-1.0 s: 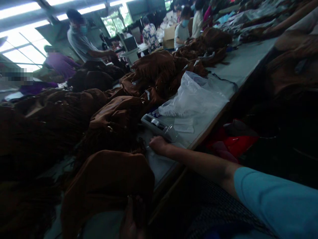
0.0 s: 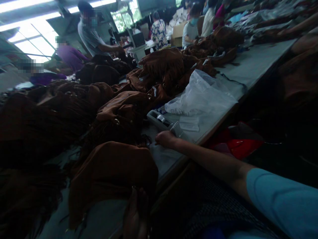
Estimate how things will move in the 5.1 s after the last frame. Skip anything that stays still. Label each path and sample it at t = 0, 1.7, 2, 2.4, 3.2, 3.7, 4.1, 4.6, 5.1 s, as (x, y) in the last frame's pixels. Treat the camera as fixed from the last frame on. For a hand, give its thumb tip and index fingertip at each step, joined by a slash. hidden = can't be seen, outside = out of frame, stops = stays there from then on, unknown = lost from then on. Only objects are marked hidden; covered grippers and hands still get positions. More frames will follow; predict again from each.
small translucent wrapping sheet: (158, 145) (151, 196) (149, 197) (143, 196) (141, 196) (147, 195) (145, 194) (145, 195) (142, 195)
right hand: (156, 143)/(158, 142) (143, 187)/(145, 186) (142, 185)/(144, 186) (142, 189)/(141, 189) (146, 195)/(145, 195) (144, 180)/(151, 184) (142, 189)/(145, 189) (143, 189)/(144, 188) (142, 188)/(142, 189)

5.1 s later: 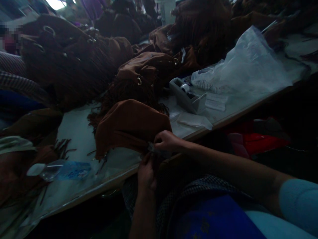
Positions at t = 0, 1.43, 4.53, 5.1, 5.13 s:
small translucent wrapping sheet: (155, 150) (158, 154) (152, 157) (156, 159) (155, 160)
left hand: (155, 153)/(153, 151) (154, 145)/(157, 146) (151, 149)/(152, 149) stops
right hand: (155, 146)/(155, 147) (160, 147)/(159, 147) (205, 105)/(205, 107) (153, 150)/(153, 150) (153, 149)/(153, 150)

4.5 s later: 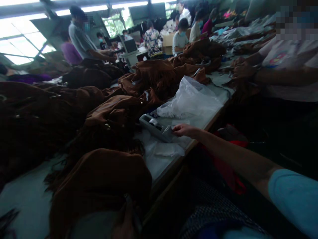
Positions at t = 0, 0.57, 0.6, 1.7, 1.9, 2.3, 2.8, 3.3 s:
small translucent wrapping sheet: (133, 212) (137, 215) (137, 216) (140, 224) (140, 227) (141, 221) (139, 220) (142, 222)
left hand: (131, 201)/(132, 200) (133, 201)/(132, 201) (133, 202)/(131, 202) (135, 208)/(132, 205) (135, 210)/(132, 207) (136, 206)/(132, 204) (137, 207)/(132, 204) (138, 208)/(135, 206)
right hand: (173, 135)/(174, 135) (131, 204)/(133, 203) (131, 203)/(133, 202) (137, 201)/(136, 200) (136, 203)/(137, 199) (130, 200)/(132, 198) (132, 205)/(135, 205) (136, 203)/(140, 205)

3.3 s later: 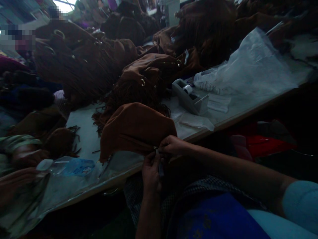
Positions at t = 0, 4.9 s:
brown fringed suede bag: (138, 127) (134, 120)
right hand: (158, 151)/(161, 154) (211, 107)/(213, 106)

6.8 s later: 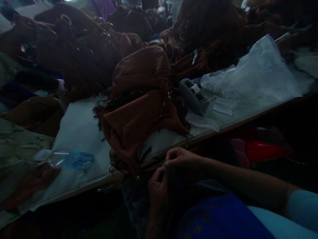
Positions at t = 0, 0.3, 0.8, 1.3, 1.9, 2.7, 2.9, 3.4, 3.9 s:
small translucent wrapping sheet: (171, 174) (163, 178) (153, 186) (151, 189) (145, 190) (150, 188) (153, 188) (155, 188) (156, 189)
left hand: (169, 169)/(171, 171) (161, 174)/(163, 174) (150, 183)/(152, 183) (148, 186)/(151, 186) (143, 189)/(146, 190) (150, 186)/(152, 185) (154, 186)/(155, 183) (156, 188)/(158, 186) (156, 188)/(158, 188)
right hand: (165, 165)/(168, 165) (151, 159)/(148, 160) (148, 168)/(147, 166) (142, 170)/(144, 172) (138, 171)/(139, 167) (148, 176)/(148, 176) (144, 175)/(146, 175) (141, 175)/(144, 173) (141, 174)/(144, 173)

